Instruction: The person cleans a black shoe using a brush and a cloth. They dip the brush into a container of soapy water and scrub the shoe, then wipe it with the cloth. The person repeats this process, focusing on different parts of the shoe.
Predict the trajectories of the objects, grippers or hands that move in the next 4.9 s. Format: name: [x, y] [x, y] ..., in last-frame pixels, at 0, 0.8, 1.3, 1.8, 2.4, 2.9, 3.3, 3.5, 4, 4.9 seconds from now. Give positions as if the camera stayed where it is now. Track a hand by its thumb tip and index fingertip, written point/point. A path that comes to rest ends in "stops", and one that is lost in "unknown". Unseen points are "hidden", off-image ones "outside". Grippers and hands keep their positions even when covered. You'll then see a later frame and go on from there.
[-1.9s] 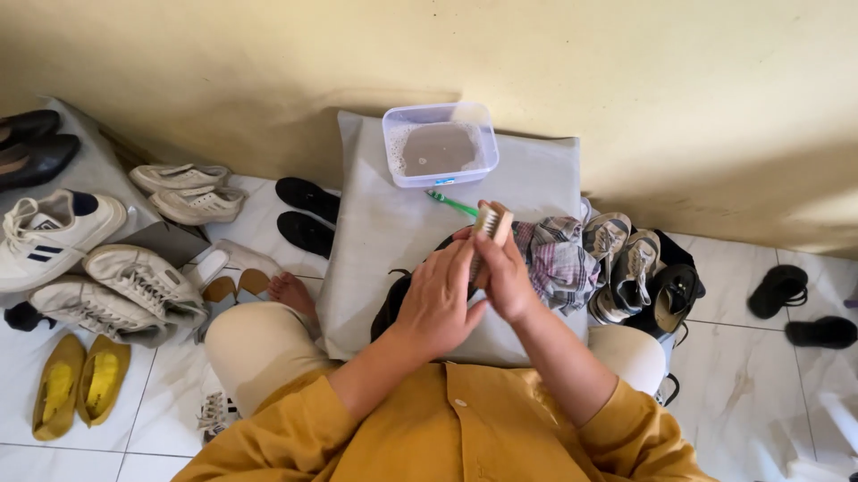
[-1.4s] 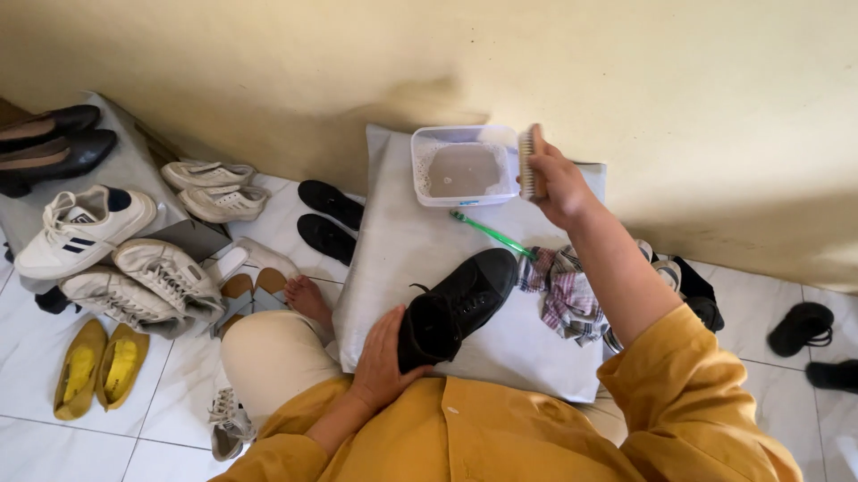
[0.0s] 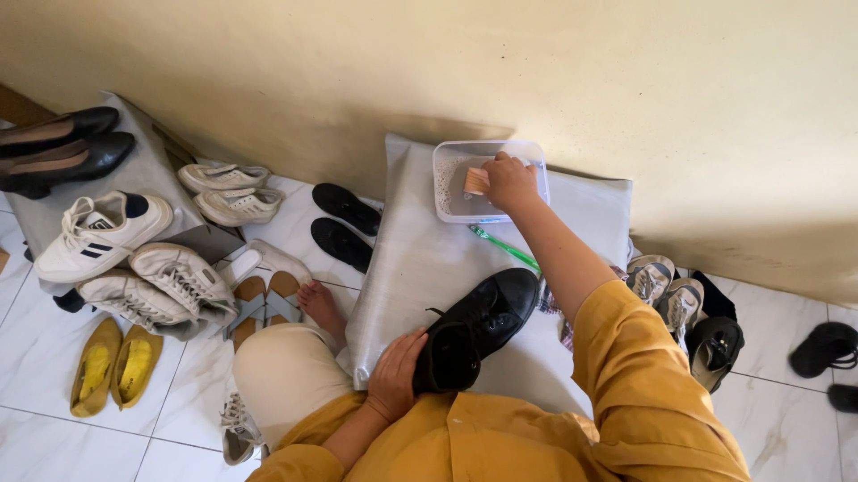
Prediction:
wooden scrub brush: [479, 181] [501, 150] [516, 136] [503, 159] [530, 234] [517, 269] [528, 282] [532, 286] [492, 261] [504, 321]
black high-top sneaker: [475, 329] [474, 328] [474, 328] [476, 325] [479, 332] [478, 346] [478, 357] [478, 355] [473, 362] [483, 351]
left hand: [419, 367]/[424, 336] [414, 364]/[423, 334] [415, 363]/[423, 334] [416, 364]/[422, 334] [436, 390]/[420, 333] [437, 377]/[418, 328] [436, 371]/[419, 327] stops
right hand: [495, 196]/[484, 175] [507, 175]/[512, 143] [519, 156]/[533, 116] [509, 185]/[515, 146] [534, 227]/[538, 214] [515, 283]/[521, 258] [518, 301]/[530, 275] [528, 304]/[542, 279] [490, 281]/[492, 254] [503, 340]/[507, 315]

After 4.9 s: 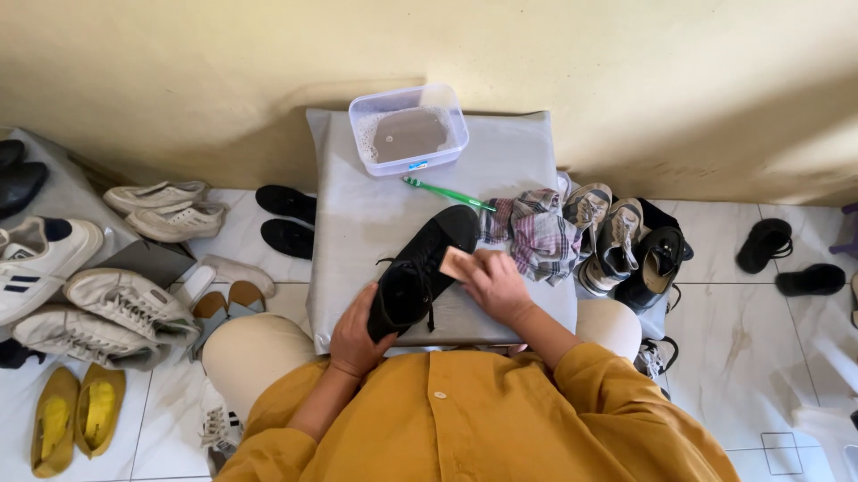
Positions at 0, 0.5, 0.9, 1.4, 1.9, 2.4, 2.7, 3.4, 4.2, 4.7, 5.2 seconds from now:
wooden scrub brush: [457, 264] [483, 232] [466, 253] [427, 270] [391, 292] [365, 296] [445, 210] [357, 309] [435, 204] [380, 286] [356, 318]
black high-top sneaker: [422, 270] [422, 272] [422, 271] [393, 258] [388, 251] [387, 244] [386, 249] [384, 245] [376, 251] [382, 248] [381, 246]
left hand: [398, 324]/[375, 285] [396, 325]/[374, 286] [394, 321]/[372, 284] [344, 278]/[346, 277] [339, 272]/[343, 269] [335, 272]/[343, 273] [339, 271]/[345, 269] [337, 273]/[345, 274] [334, 271]/[338, 269] [332, 270]/[339, 270] [337, 273]/[344, 277]
right hand: [460, 283]/[458, 258] [480, 253]/[488, 225] [467, 275]/[475, 249] [427, 292]/[428, 263] [398, 310]/[390, 288] [375, 308]/[373, 297] [448, 226]/[450, 203] [361, 323]/[350, 308] [443, 223]/[440, 196] [397, 297]/[385, 281] [366, 322]/[360, 316]

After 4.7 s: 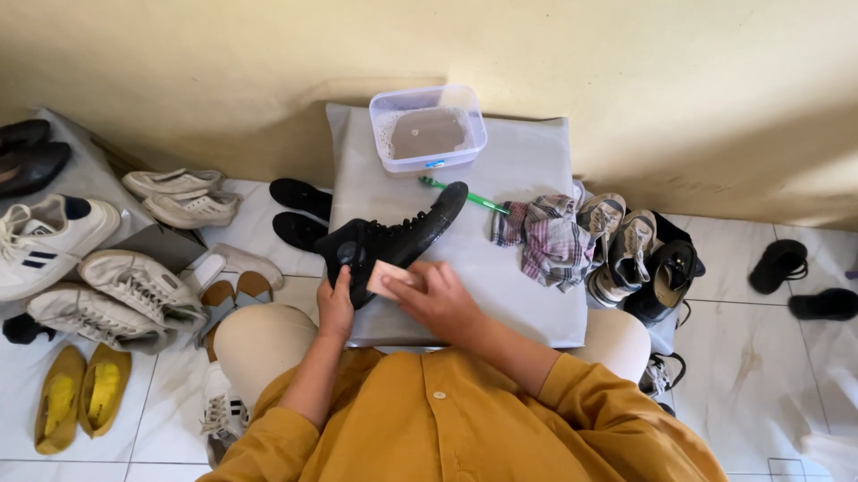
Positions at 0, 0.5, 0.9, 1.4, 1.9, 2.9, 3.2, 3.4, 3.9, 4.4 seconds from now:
wooden scrub brush: [390, 280] [366, 310] [446, 205] [499, 239] [498, 258] [497, 230] [472, 249] [494, 243] [472, 268] [420, 261]
black high-top sneaker: [393, 244] [393, 242] [387, 250] [404, 285] [401, 287] [401, 283] [397, 289] [401, 285] [400, 281] [406, 263]
left hand: [343, 262]/[349, 263] [347, 265]/[353, 270] [347, 267]/[356, 271] [342, 293]/[351, 299] [337, 294]/[347, 299] [337, 292]/[347, 297] [339, 292]/[349, 299] [339, 292]/[347, 298] [341, 282]/[349, 284] [362, 269]/[369, 269]
right hand: [407, 293]/[396, 275] [375, 314]/[369, 308] [441, 235]/[443, 205] [496, 260]/[499, 234] [495, 286]/[497, 259] [502, 253]/[499, 228] [484, 275]/[481, 250] [494, 270]/[493, 243] [480, 297]/[481, 266] [436, 275]/[429, 254]

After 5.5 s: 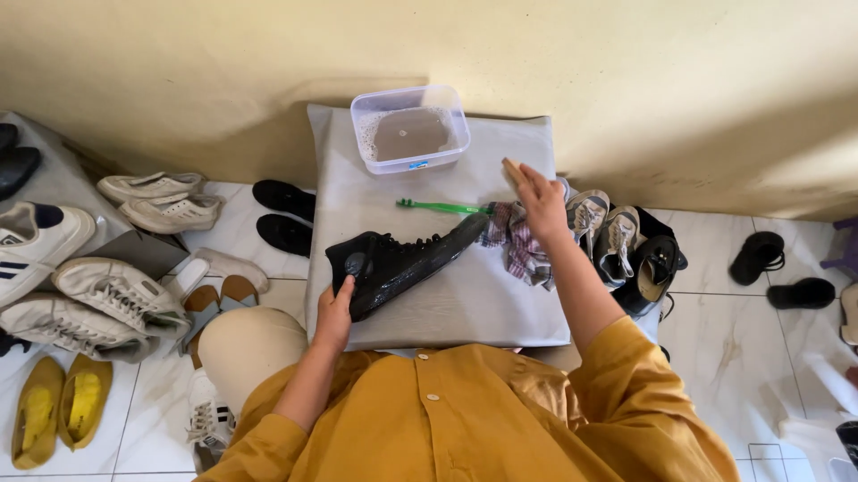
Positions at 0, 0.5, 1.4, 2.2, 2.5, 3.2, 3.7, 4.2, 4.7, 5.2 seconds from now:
wooden scrub brush: [516, 177] [482, 164] [489, 169] stops
plaid cloth: [520, 245] [520, 245] [516, 238] [403, 271] [455, 249] [495, 240] [385, 287] [409, 264] [482, 248] [502, 256]
left hand: [348, 274]/[352, 272] [350, 274]/[354, 270] [348, 276]/[353, 270] [354, 275]/[360, 274] [351, 275]/[360, 274] [348, 275]/[357, 272] [349, 289]/[361, 290] [348, 278]/[360, 277] stops
right hand: [512, 189]/[515, 167] [492, 183]/[496, 152] [519, 237]/[526, 202] [415, 271]/[405, 269] [480, 236]/[462, 226] [521, 235]/[517, 206] [349, 327]/[327, 326] [403, 285]/[402, 272] [492, 227]/[484, 206] [510, 229]/[494, 212]

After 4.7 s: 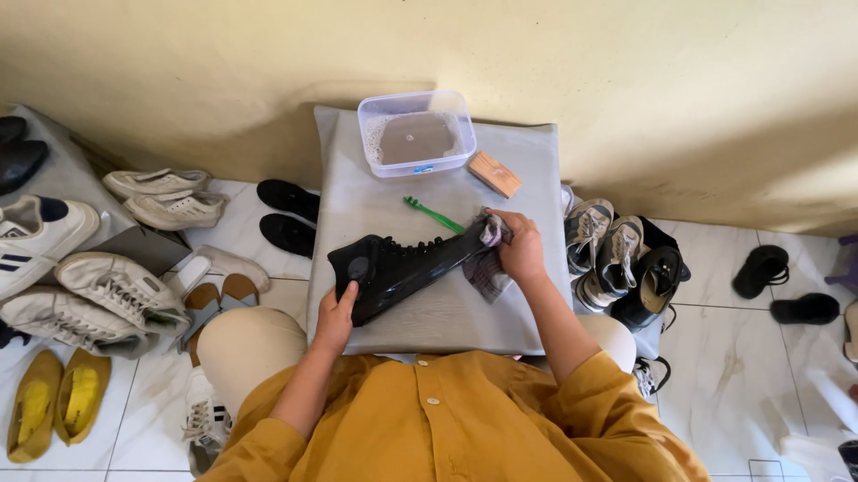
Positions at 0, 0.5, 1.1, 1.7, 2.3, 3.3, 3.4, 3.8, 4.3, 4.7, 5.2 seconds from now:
wooden scrub brush: [495, 174] [495, 174] [492, 170] [478, 228] [441, 260] [482, 221] [500, 214] [484, 222] [469, 244] [368, 306] [504, 216]
plaid cloth: [488, 256] [508, 266] [543, 255] stops
right hand: [496, 234]/[489, 212] [514, 236]/[499, 219] [504, 191]/[503, 170] [493, 249]/[493, 221] [447, 294]/[444, 261] [486, 250]/[481, 224] [500, 233]/[503, 204] [476, 255]/[478, 222] [463, 280]/[465, 251] [380, 330]/[367, 310] [499, 234]/[503, 208]

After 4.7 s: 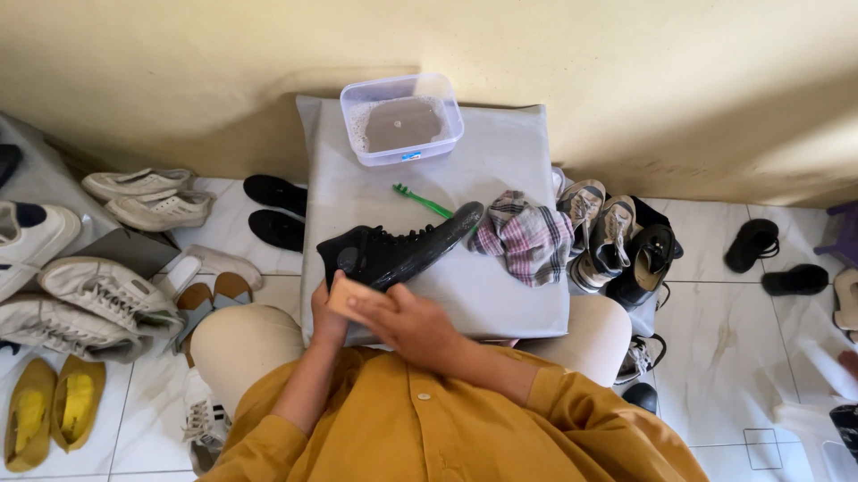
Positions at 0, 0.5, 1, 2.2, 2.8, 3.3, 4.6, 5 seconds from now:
wooden scrub brush: [357, 299] [492, 200] [476, 194] [465, 229] [419, 241] [472, 208] [389, 314] [550, 264]
black high-top sneaker: [395, 253] [394, 258] [390, 259] [389, 264] [387, 261] [391, 262] [390, 253] [418, 276]
left hand: [338, 274]/[347, 271] [337, 271]/[342, 264] [333, 272]/[341, 266] [334, 272]/[343, 267] [335, 269]/[345, 267] [336, 274]/[342, 267] [336, 272]/[342, 266] [343, 300]/[360, 273]
right hand: [372, 322]/[357, 303] [488, 220]/[491, 194] [480, 217]/[478, 190] [461, 267]/[463, 237] [429, 278]/[422, 250] [473, 242]/[476, 207] [402, 336]/[390, 306] [551, 281]/[563, 253]

